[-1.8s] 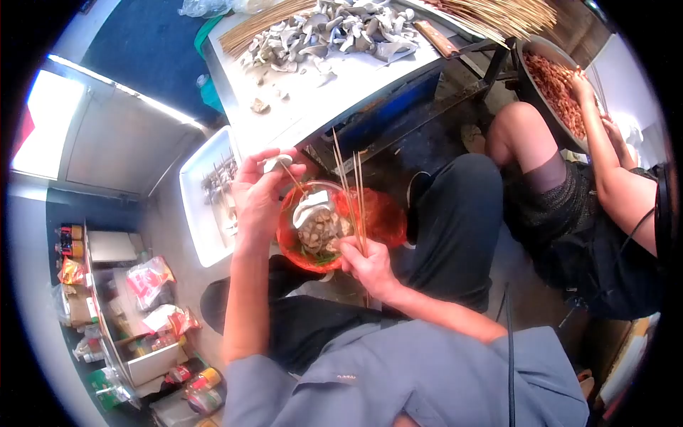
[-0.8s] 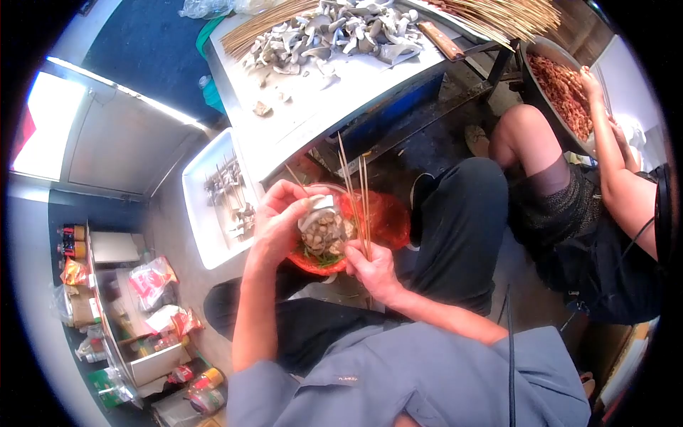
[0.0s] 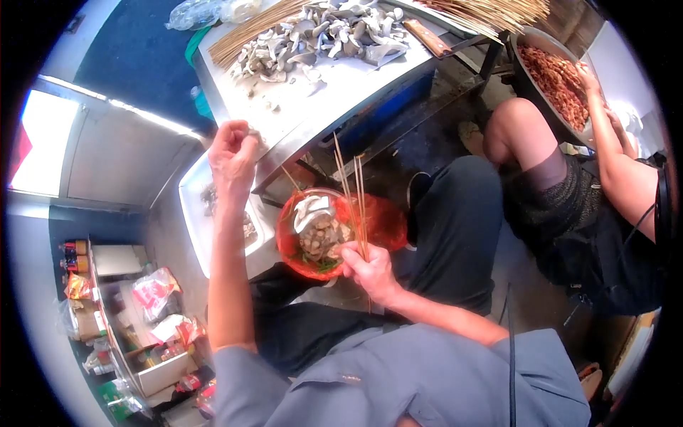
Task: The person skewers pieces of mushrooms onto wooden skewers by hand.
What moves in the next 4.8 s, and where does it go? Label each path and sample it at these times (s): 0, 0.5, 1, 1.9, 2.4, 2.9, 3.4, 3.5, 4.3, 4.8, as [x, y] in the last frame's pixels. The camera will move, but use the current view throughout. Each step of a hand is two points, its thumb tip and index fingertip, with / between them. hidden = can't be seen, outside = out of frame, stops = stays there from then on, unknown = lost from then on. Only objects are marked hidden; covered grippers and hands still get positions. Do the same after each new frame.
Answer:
small oyster mushroom piece: [254, 136] [269, 172] [285, 181] hidden hidden hidden hidden hidden hidden hidden
oyster mushroom piece: hidden hidden hidden hidden [262, 129] [267, 183] [283, 187] [302, 200] [295, 206] [297, 206]
left hand: [250, 137]/[249, 127] [270, 176]/[267, 166] [277, 196]/[280, 184] [298, 59]/[307, 50] [257, 116]/[263, 119] [256, 175]/[263, 171] [270, 182]/[266, 183] [289, 195]/[283, 198] [283, 55]/[276, 53] [257, 98]/[255, 85]

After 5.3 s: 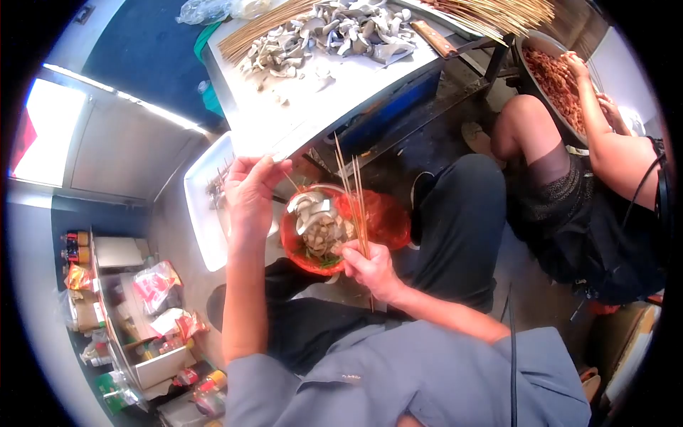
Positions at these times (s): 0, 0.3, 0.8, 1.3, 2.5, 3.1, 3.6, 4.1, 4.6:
oyster mushroom piece: [275, 159] [276, 163] [279, 166] [281, 168] [295, 200] [294, 203] [299, 197] stops
oyster mushroom piece: hidden hidden hidden hidden hidden [252, 60] [269, 129] [288, 167] [292, 173]
left hand: [267, 159]/[264, 159] [266, 165]/[264, 165] [268, 168]/[266, 168] [272, 173]/[267, 175] [262, 53]/[259, 54] [251, 59]/[249, 59] [264, 129]/[263, 127] [279, 165]/[282, 163] [283, 174]/[280, 174]

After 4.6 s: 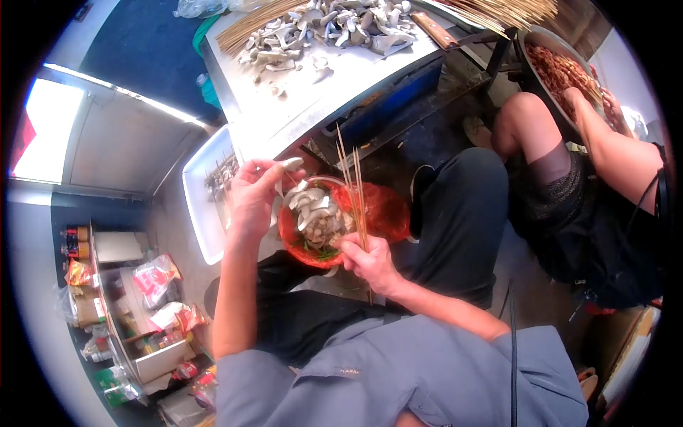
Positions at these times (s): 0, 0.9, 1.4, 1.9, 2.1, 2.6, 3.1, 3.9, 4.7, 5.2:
bunch of wooden skewers: [357, 204] [353, 198] [346, 197] [352, 201] [356, 201] [355, 203] [355, 203] [356, 200] [317, 217] [312, 221]
wooden skewer with mushrooms: [315, 208] [315, 201] [310, 202] [316, 207] [315, 206] [311, 208] [311, 209] [313, 202] [254, 212] [241, 222]
oyster mushroom piece: [288, 165] [304, 181] [295, 188] [298, 186] [299, 183] [297, 185] [296, 187] hidden hidden hidden
long oyster mushroom piece: hidden hidden [280, 35] [251, 64] [252, 119] [274, 166] [283, 167] [298, 176] hidden hidden
left hand: [279, 166]/[276, 166] [263, 51]/[262, 51] [285, 36]/[278, 33] [255, 66]/[251, 56] [255, 121]/[251, 105] [274, 173]/[267, 163] [275, 176]/[270, 170] [276, 193]/[276, 190] [239, 198]/[242, 187] [227, 205]/[230, 198]
right hand: [346, 244]/[340, 250] [344, 242]/[339, 250] [341, 242]/[335, 250] [344, 242]/[337, 250] [344, 244]/[336, 249] [343, 245]/[335, 249] [342, 246]/[334, 251] [344, 240]/[340, 245] [337, 245]/[337, 253] [331, 252]/[335, 263]

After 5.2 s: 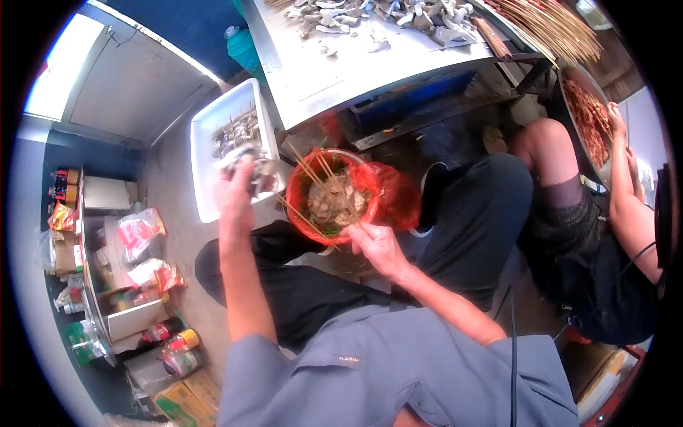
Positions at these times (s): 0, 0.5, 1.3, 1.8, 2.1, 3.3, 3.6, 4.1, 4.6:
bunch of wooden skewers: [336, 192] [337, 197] [334, 198] [334, 197] [335, 197] [341, 195] [346, 193] stops
wooden skewer with mushrooms: [259, 179] [282, 176] [271, 181] [271, 179] [271, 177] [277, 177] [278, 177] [296, 177] [307, 186]
left hand: [248, 157]/[251, 151] [284, 169]/[283, 156] [267, 172]/[267, 160] [266, 171]/[266, 158] [261, 169]/[263, 155] [275, 173]/[272, 156] [277, 173]/[277, 157] [297, 179]/[298, 164] [272, 163]/[277, 158]

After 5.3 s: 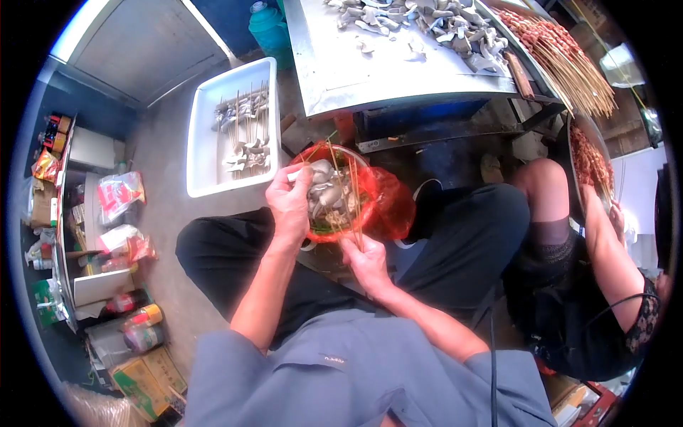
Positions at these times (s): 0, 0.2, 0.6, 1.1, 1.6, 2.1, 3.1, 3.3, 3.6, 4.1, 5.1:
bunch of wooden skewers: [354, 201] [356, 201] [359, 198] [360, 189] [333, 197] [336, 191] [326, 195] [322, 194] [328, 189] [325, 201] [354, 181]
wooden skewer with mushrooms: [327, 190] [330, 193] [334, 193] [334, 191] [195, 107] [217, 153] [231, 158] stops
left hand: [306, 168]/[306, 165] [311, 172]/[311, 168] [316, 176]/[317, 171] [326, 181]/[321, 168] [193, 104]/[192, 95] [212, 165]/[214, 165] [225, 163]/[227, 161] [228, 156]/[228, 154] [293, 174]/[296, 171] [331, 186]/[336, 191] outside
right hand: [344, 240]/[340, 242] [344, 240]/[340, 243] [345, 239]/[340, 244] [348, 229]/[343, 234] [337, 236]/[331, 244] [337, 230]/[334, 239] [331, 225]/[327, 239] [332, 226]/[325, 239] [336, 225]/[327, 238] [343, 231]/[337, 240] [362, 225]/[361, 224]

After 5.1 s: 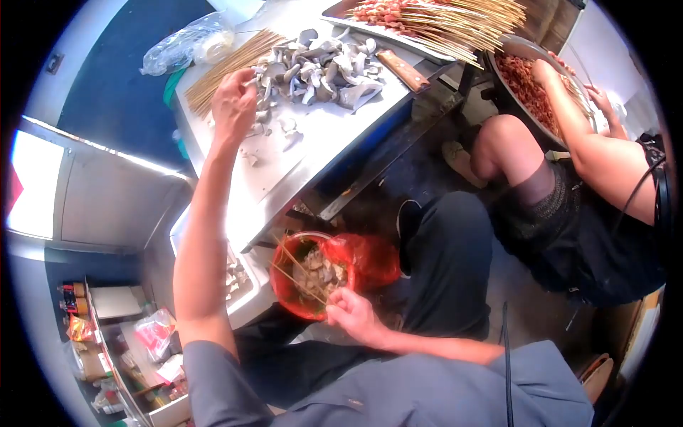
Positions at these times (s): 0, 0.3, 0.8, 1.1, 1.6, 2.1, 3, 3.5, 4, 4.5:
bunch of wooden skewers: [307, 275] [309, 271] [310, 264] [319, 260] [308, 275] [308, 276] [316, 261] [317, 260] [315, 262] [315, 266]
wooden skewer: [299, 285] [301, 281] [296, 274] [300, 265] [287, 283] [286, 283] [300, 270] [301, 268] [298, 271] [298, 274]
oyster mushroom piece: hidden hidden [234, 146] [243, 222] [233, 251] [232, 253] [285, 258] [286, 257] [285, 261] [284, 263]
left hand: [252, 82]/[252, 73] [269, 77]/[268, 73] [235, 156]/[230, 134] [247, 227]/[239, 212] [216, 253]/[232, 242] [217, 259]/[228, 245] [229, 128]/[227, 117] [232, 126]/[246, 116] [226, 142]/[232, 138] [220, 162]/[227, 140]

